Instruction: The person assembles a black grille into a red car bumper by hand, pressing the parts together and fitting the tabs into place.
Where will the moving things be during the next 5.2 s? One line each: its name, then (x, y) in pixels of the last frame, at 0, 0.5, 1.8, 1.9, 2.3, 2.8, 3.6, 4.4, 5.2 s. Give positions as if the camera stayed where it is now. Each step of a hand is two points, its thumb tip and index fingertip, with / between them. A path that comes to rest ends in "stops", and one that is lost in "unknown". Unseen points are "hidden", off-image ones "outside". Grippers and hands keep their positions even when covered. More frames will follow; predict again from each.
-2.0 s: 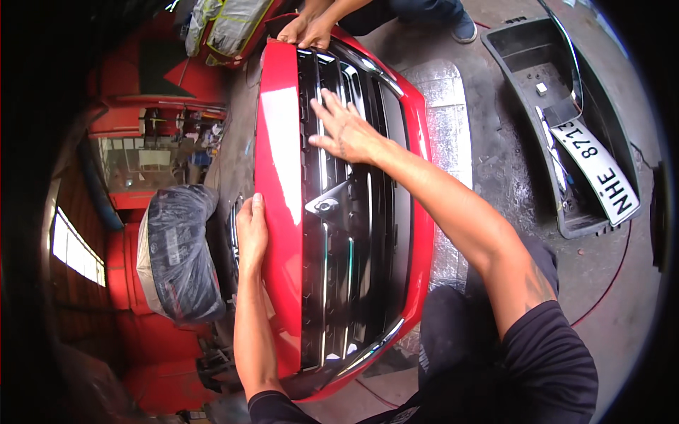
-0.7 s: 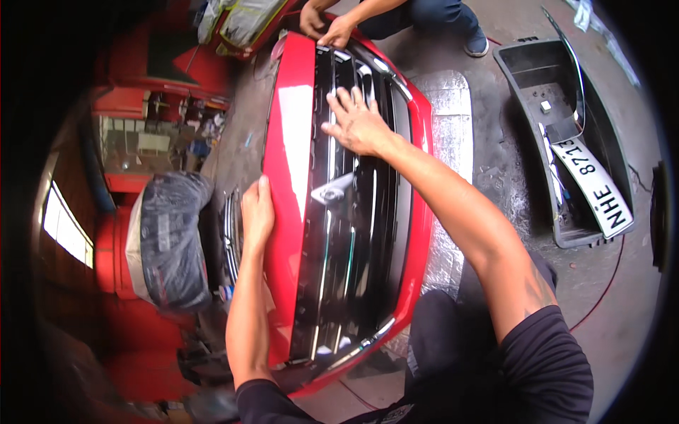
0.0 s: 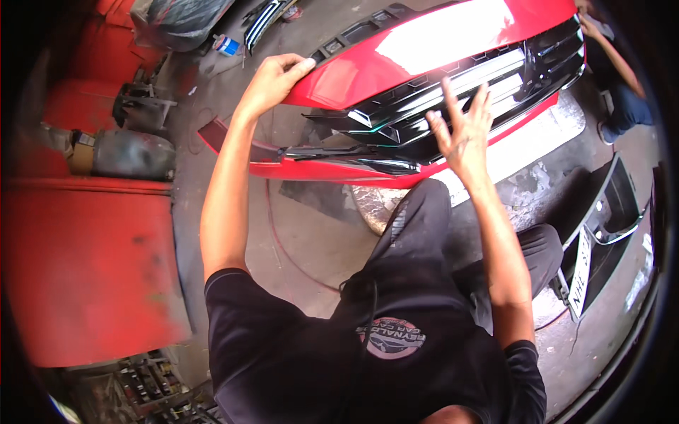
black grille with red top trim: (493, 76) (463, 94) (420, 102) (422, 102) (417, 102) (428, 95) (421, 106) (418, 106) (407, 108)
red car bumper: (435, 167) (390, 185) (370, 183) (370, 182) (373, 183) (383, 181) (388, 178) (398, 174) (388, 178)
left hand: (318, 67)/(311, 63) (327, 59)/(321, 63) (328, 60)/(327, 71) (329, 58)/(327, 71) (306, 65)/(309, 66) (361, 97)/(358, 88) (378, 108)/(352, 93) (369, 102)/(341, 98) (363, 106)/(341, 99)
right hand: (430, 114)/(448, 79) (380, 142)/(369, 109) (389, 134)/(375, 101) (387, 132)/(373, 100) (391, 129)/(376, 96) (391, 130)/(374, 97) (350, 82)/(349, 39) (350, 60)/(345, 35) (332, 72)/(342, 44)

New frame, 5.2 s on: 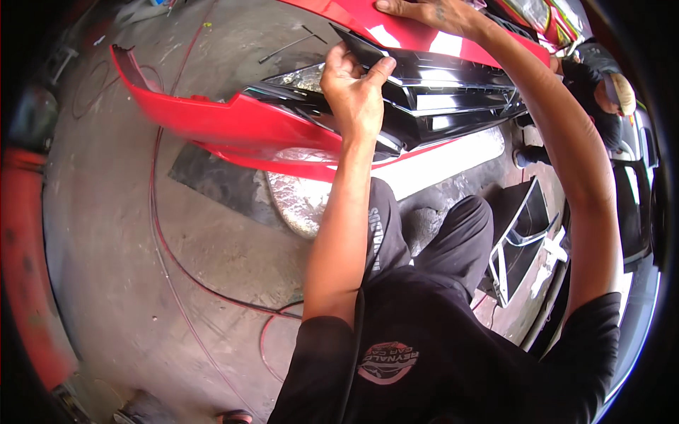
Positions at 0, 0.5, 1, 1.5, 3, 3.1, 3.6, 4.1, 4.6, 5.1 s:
black grille with red top trim: (446, 87) (446, 88) (448, 87) (444, 83) (466, 100) (460, 96) (457, 96) (449, 92) (464, 93) (467, 98)
red car bumper: (380, 161) (348, 161) (346, 159) (370, 160) (382, 164) (379, 166) (384, 165) (356, 162) (383, 172) (385, 176)
left hand: (393, 60)/(360, 41) (378, 46)/(381, 49) (379, 43)/(375, 35) (372, 40)/(373, 25) (390, 42)/(396, 40) (410, 60)/(401, 40) (373, 41)/(384, 42) (373, 36)/(371, 32) (364, 38)/(367, 30) (355, 35)/(344, 25)
right hand: (380, 4)/outside (381, 3)/outside (382, 2)/outside (381, 3)/outside (439, 64)/(434, 1) (440, 63)/outside (437, 56)/(429, 3) (441, 59)/(431, 2) (438, 54)/outside (424, 53)/outside

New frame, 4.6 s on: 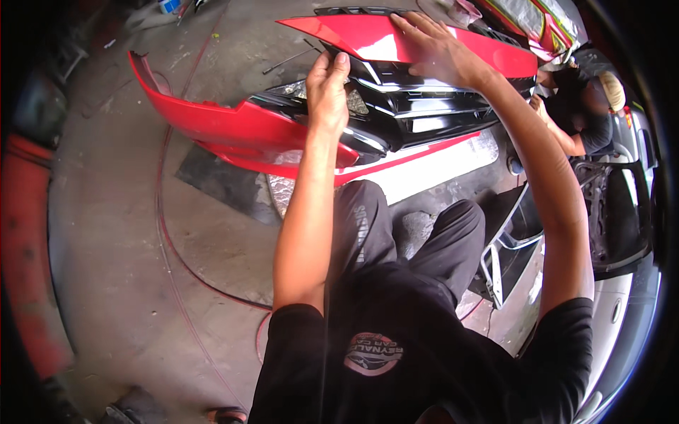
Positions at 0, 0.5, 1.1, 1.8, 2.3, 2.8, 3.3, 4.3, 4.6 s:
black grille with red top trim: (437, 95) (443, 101) (456, 99) (450, 105) (432, 104) (420, 97) (451, 101) (418, 94) (423, 92)
red car bumper: (366, 170) (370, 175) (376, 169) (377, 172) (385, 175) (376, 173) (388, 171) (379, 172) (376, 171)
left hand: (346, 53)/(349, 45) (339, 50)/(332, 42) (339, 52)/(340, 43) (333, 73)/(323, 67) (349, 125)/(331, 103) (340, 121)/(317, 106) (340, 121)/(317, 113) (343, 118)/(324, 98) (338, 123)/(324, 103)
right hand: (416, 63)/(396, 15) (404, 63)/(396, 12) (430, 62)/(422, 19) (435, 73)/(440, 32) (447, 96)/(462, 62) (384, 153)/(392, 134) (364, 151)/(394, 136) (377, 147)/(401, 136) (374, 146)/(408, 140)

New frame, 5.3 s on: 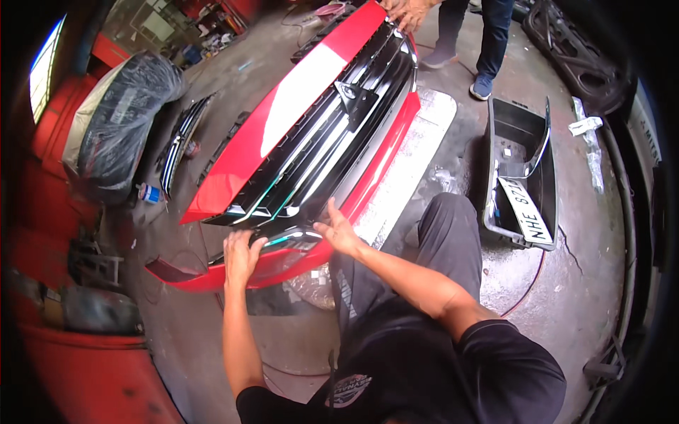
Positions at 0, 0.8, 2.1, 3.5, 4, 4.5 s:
black grille with red top trim: (329, 132) (339, 126) (311, 148) (310, 158) (336, 129) (343, 124)
red car bumper: (345, 212) (351, 211) (319, 241) (316, 237) (340, 226) (360, 202)
left hand: (264, 239)/(252, 234) (248, 140)/(240, 131) (228, 216)/(226, 211) (230, 206)/(231, 204) (206, 222)/(196, 225) (242, 139)/(238, 134)
right hand: (315, 225)/(333, 199) (331, 181)/(364, 164) (340, 153)/(361, 129) (364, 151)/(379, 124) (335, 158)/(367, 135) (340, 144)/(378, 132)

